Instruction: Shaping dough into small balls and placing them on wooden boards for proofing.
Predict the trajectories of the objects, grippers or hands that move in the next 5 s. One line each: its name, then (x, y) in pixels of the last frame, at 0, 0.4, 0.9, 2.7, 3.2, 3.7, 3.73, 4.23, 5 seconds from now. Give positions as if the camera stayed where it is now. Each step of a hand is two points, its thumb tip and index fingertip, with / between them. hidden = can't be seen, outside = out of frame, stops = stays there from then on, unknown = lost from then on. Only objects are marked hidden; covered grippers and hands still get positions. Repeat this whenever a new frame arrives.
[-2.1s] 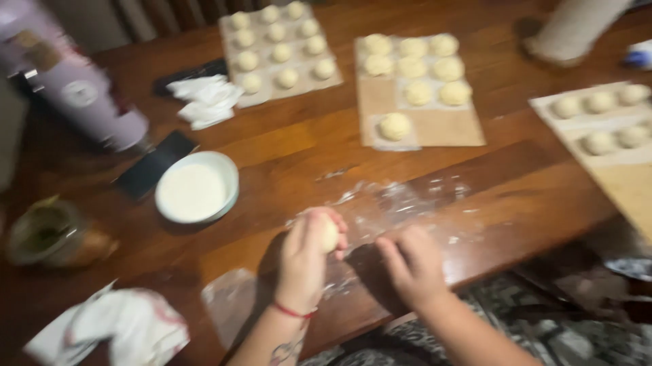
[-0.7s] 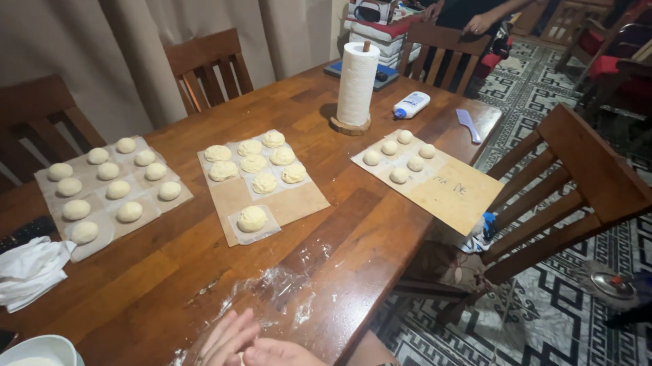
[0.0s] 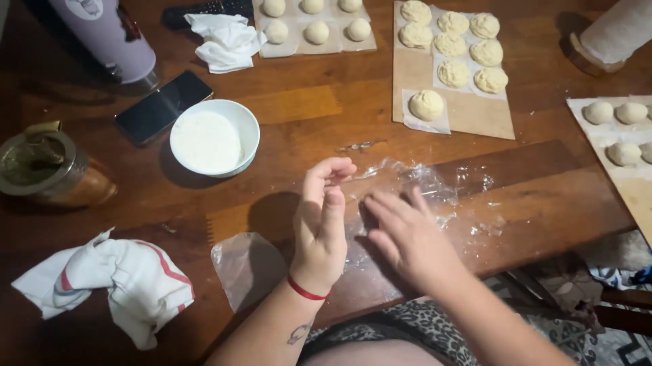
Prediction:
small dough ball: hidden hidden hidden hidden (368, 233) (356, 220) (355, 219) (362, 229) (371, 244)
left hand: (331, 191)/(344, 163) (287, 175)/(300, 148) (280, 177)/(297, 153) (275, 145)/(292, 151) (270, 141)/(290, 150) (275, 144)/(292, 153) (274, 144)/(291, 154) (285, 164)/(302, 154) (305, 185)/(331, 165)
right hand: (373, 232)/(369, 199) (352, 243)/(346, 211) (381, 242)/(381, 210) (360, 248)/(345, 229) (363, 236)/(348, 202) (342, 220)/(326, 196) (350, 225)/(335, 194) (334, 247)/(324, 211) (362, 255)/(360, 226)

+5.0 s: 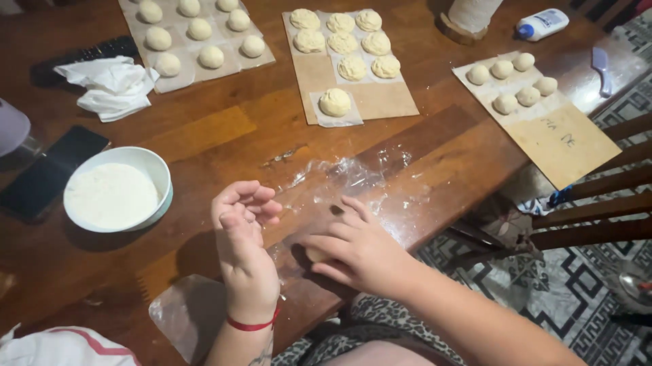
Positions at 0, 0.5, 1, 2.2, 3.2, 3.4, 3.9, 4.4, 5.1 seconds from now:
small dough ball: (318, 252) hidden hidden (372, 205) (373, 195) (372, 220) (383, 221) (378, 212) (396, 173)
right hand: (312, 266)/(302, 238) (367, 220)/(348, 200) (390, 234)/(362, 213) (375, 219)/(366, 196) (374, 200)/(362, 184) (374, 239)/(357, 227) (391, 229)/(375, 205) (376, 224)/(373, 202) (399, 176)/(392, 161)

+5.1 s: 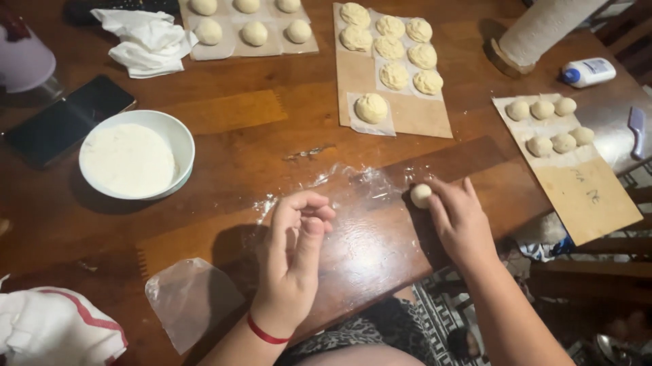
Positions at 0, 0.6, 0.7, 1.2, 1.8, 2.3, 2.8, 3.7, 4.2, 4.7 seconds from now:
small dough ball: (422, 195) (402, 181) (391, 189) (389, 168) (366, 179) (366, 184) (365, 189) (339, 195) (339, 201) (339, 201)
left hand: (312, 223)/(325, 204) (246, 203)/(271, 185) (248, 203)/(276, 187) (226, 195)/(261, 182) (238, 197)/(271, 183) (252, 195)/(277, 181) (260, 192)/(280, 180) (260, 196)/(277, 182) (233, 207)/(252, 182) outside
right hand: (425, 199)/(420, 182) (397, 183)/(393, 165) (388, 198)/(382, 171) (387, 181)/(386, 153) (376, 189)/(367, 165) (355, 211)/(334, 185) (376, 205)/(360, 175) (357, 211)/(334, 189) (365, 233)/(356, 210) (246, 294)/(235, 267)

